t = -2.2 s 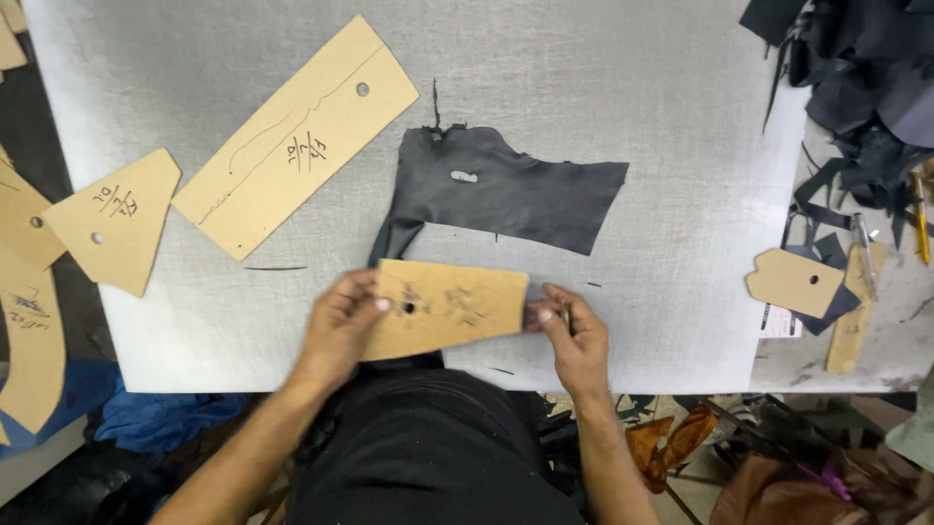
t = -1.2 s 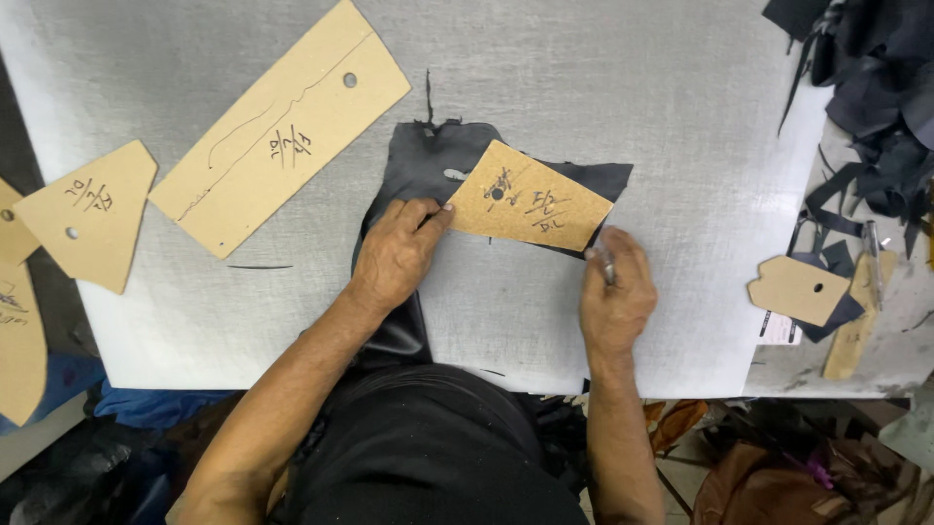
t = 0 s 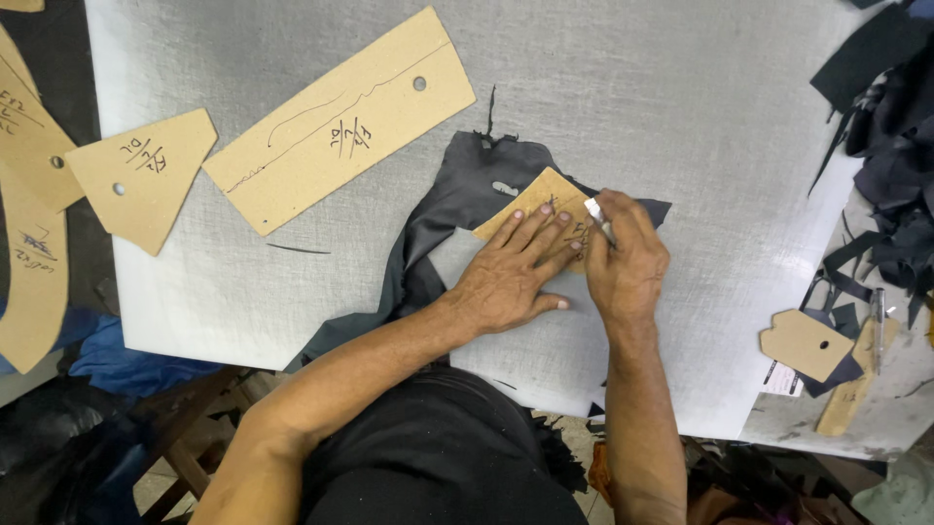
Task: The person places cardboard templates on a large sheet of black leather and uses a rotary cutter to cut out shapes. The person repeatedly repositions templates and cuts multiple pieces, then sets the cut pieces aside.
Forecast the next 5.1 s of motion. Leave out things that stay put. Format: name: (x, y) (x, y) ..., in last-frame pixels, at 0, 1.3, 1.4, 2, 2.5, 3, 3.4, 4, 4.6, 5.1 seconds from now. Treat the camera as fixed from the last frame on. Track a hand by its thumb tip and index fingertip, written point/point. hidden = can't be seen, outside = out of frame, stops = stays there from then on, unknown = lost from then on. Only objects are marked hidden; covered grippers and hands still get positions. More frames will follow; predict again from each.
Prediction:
small tapered cardboard template: (552, 211) (578, 234) (578, 235) (584, 228) (587, 223) (582, 222) (579, 238) (574, 240) (586, 222) (584, 224)
large black leather sheet: (460, 190) (460, 190) (460, 190) (460, 190) (485, 194) (481, 166) (458, 185) (464, 190) (469, 182) (463, 182)
metal cutting knife: (600, 219) (631, 315) (622, 305) (610, 295) (554, 247) (544, 245) (717, 210) (672, 203) (687, 197) (613, 280)
left hand: (570, 309)/(575, 241) (494, 244)/(505, 222) (493, 244)/(506, 222) (504, 238)/(511, 218) (485, 155)/(464, 152) (495, 215)/(501, 203) (543, 302)/(555, 238) (553, 308)/(572, 253) (558, 295)/(580, 233) (568, 299)/(585, 237)
right hand: (600, 217)/(602, 198) (602, 294)/(609, 278) (605, 292)/(619, 273) (602, 287)/(613, 268) (543, 246)/(558, 216) (533, 248)/(549, 218) (704, 208)/(709, 196) (672, 214)/(680, 204) (689, 215)/(685, 205) (612, 273)/(621, 253)

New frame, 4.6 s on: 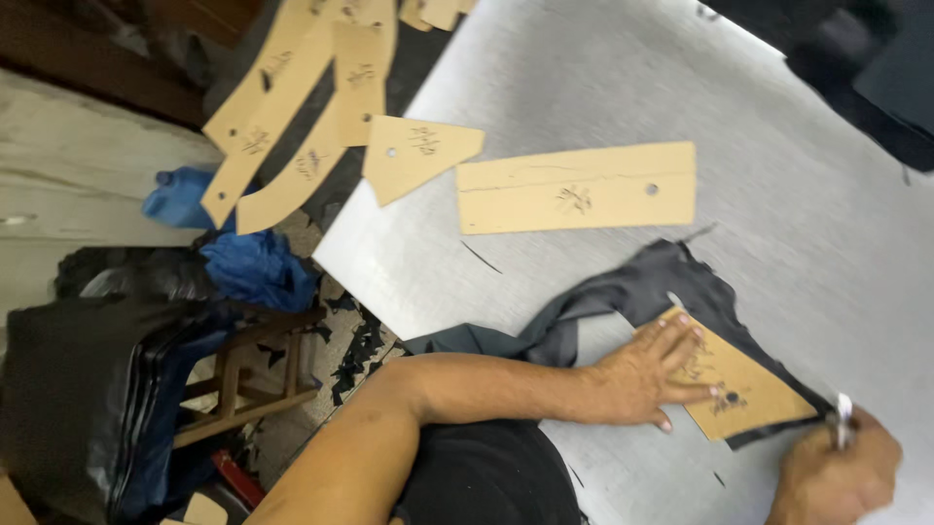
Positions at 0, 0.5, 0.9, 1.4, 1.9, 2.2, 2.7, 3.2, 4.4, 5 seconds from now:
small tapered cardboard template: (730, 382) (724, 382) (729, 383) (725, 388) (725, 387) (725, 385) (715, 380) (712, 374) (704, 380) (707, 388)
metal cutting knife: (843, 419) (730, 452) (730, 451) (735, 460) (733, 466) (730, 493) (685, 490) (693, 464) hidden (803, 447)
left hand: (667, 432)/(718, 388) (675, 442)/(723, 395) (663, 370)/(697, 345) (641, 350)/(655, 341) (645, 348)/(656, 338) (639, 353)/(660, 338) (636, 340)/(650, 333) (639, 341)/(651, 332) (662, 477)/(707, 415) (688, 404)/(771, 404)
right hand: (838, 437)/(837, 425) (731, 445)/(752, 431) (731, 440)/(753, 430) (729, 446)/(752, 436) (731, 459)/(757, 442) (733, 475)/(749, 461) (684, 461)/(702, 451) (684, 448)/(704, 435) (719, 372)/(721, 342) (783, 461)/(800, 455)

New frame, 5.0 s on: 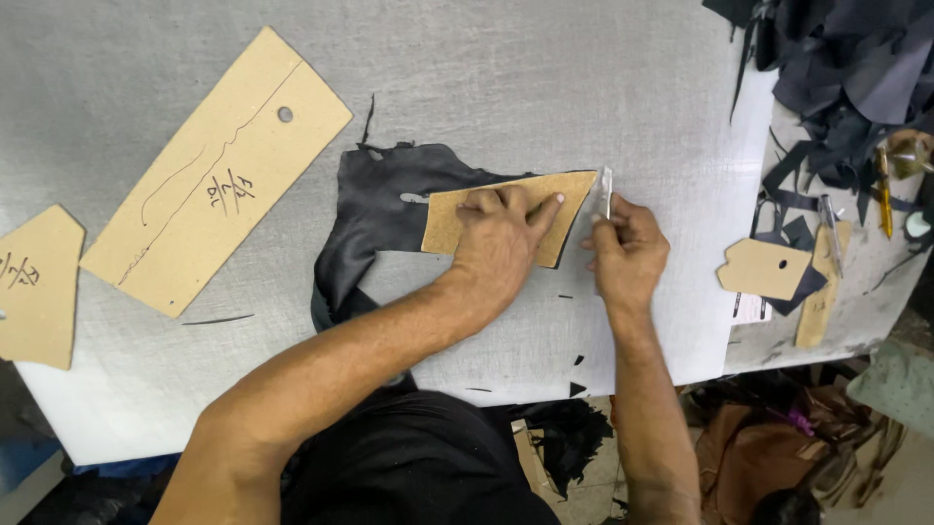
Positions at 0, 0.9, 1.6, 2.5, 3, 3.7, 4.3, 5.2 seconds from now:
small tapered cardboard template: (511, 217) (537, 225) (540, 224) (494, 4) outside stops
large black leather sheet: (375, 204) (375, 204) (375, 204) (375, 204) (372, 260) (397, 257) (393, 308) (329, 221)
small tapered leather piece: hidden hidden hidden (522, 212) (502, 179) (500, 11) stops
metal cutting knife: (606, 195) (548, 314) (450, 242) (574, 249) (603, 131) (515, 333) (375, 257) (871, 230)
large rectangular cardboard template: (219, 172) (219, 172) (219, 172) (219, 172) (219, 172) (109, 96) (87, 115) hidden
left hand: (507, 244)/(556, 190) (534, 204)/(574, 186) (542, 195)/(574, 196) (456, 31)/(490, 2) (375, 200)/(383, 181) (168, 149)/(192, 111) (305, 392)/(289, 385) (440, 121)/(407, 27)
right hand: (601, 219)/(608, 203) (542, 329)/(551, 316) (446, 244)/(449, 241) (547, 249)/(559, 262) (559, 122)/(575, 124) (512, 344)/(512, 338) (363, 252)/(371, 256) (796, 248)/(805, 250)

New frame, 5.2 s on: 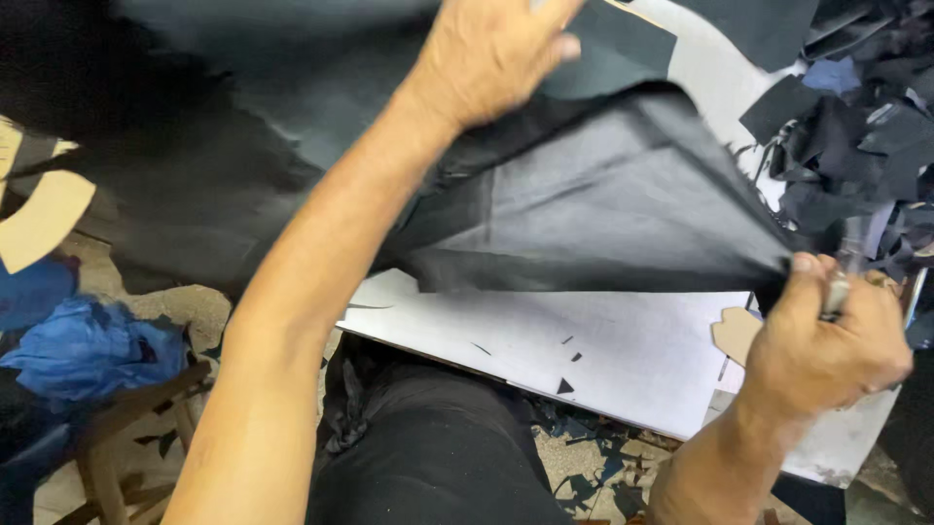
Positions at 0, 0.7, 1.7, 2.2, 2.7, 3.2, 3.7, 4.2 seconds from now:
large black leather sheet: (438, 168) (401, 182) (413, 158) (408, 156) (419, 147) (432, 192) (414, 204) (425, 164)
metal cutting knife: (842, 274) (462, 250) (644, 317) (735, 350) (705, 341) (697, 395) (696, 413) (574, 381)
left hand: (566, 102)/(576, 37) (218, 216)/(167, 173) (152, 49)/(150, 43) (145, 203)/(116, 198) (96, 227)/(74, 221) (299, 217)/(262, 165) (616, 385)/(643, 331) (500, 261)/(511, 208)
right hand: (786, 282)/(792, 285) (472, 256)/(467, 223) unknown

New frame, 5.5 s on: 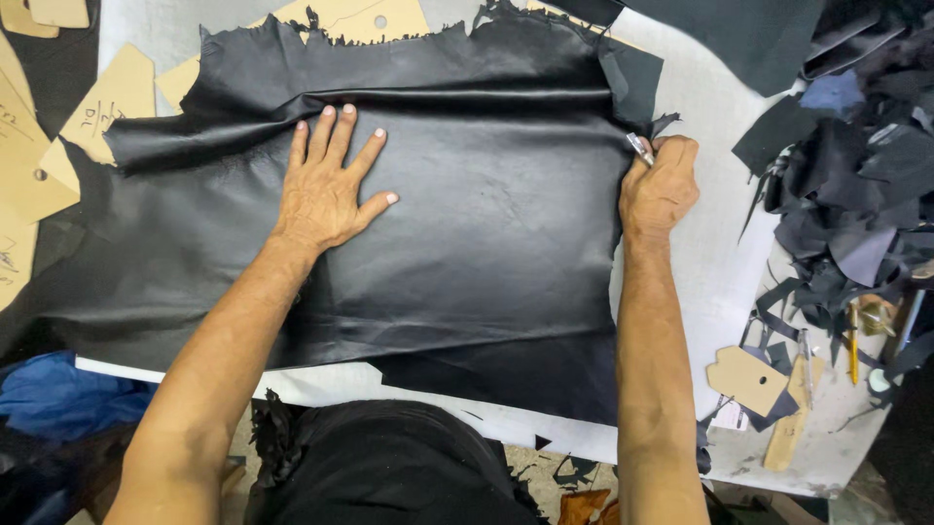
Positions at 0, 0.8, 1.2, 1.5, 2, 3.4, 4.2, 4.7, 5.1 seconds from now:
large black leather sheet: (394, 226) (396, 210) (420, 222) (425, 227) (406, 243) (393, 221) stops
metal cutting knife: (641, 149) (626, 141) (626, 150) (638, 185) (632, 140) (714, 141) stops
left hand: (395, 198)/(380, 132) (534, 395)/(589, 363) (524, 173)/(567, 137) (537, 100)/(546, 39) (548, 140)/(538, 87) (360, 208)/(332, 139) outside outside unknown
right hand: (642, 142)/(658, 147) (623, 146)/(660, 121) (625, 153)/(654, 133) (639, 154)/(665, 151) (645, 147)/(655, 130) (342, 329)/(356, 269) (459, 174)/(495, 125) (434, 169)/(471, 121) (392, 186)/(438, 129)

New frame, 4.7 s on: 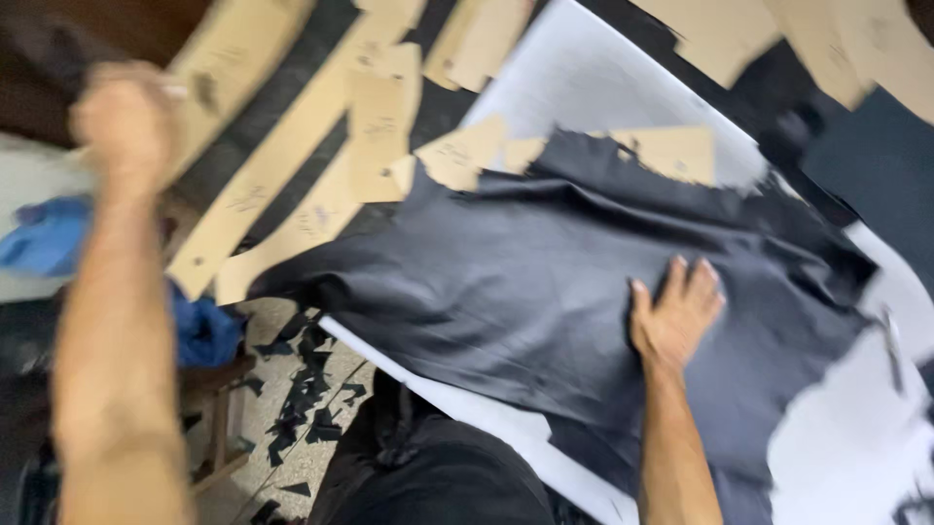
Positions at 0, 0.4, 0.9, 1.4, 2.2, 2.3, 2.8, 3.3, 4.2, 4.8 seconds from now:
wide curved cardboard template: (226, 70) (333, 184) (463, 323) (598, 397) (739, 431) (740, 432) (734, 442) (736, 423) stops
right hand: (632, 281)/(681, 257) (605, 284)/(664, 257) (718, 409)/(766, 386) outside/(668, 518) (681, 521)/(692, 498) (688, 523)/(711, 504) outside outside/(688, 520) (645, 523)/outside outside

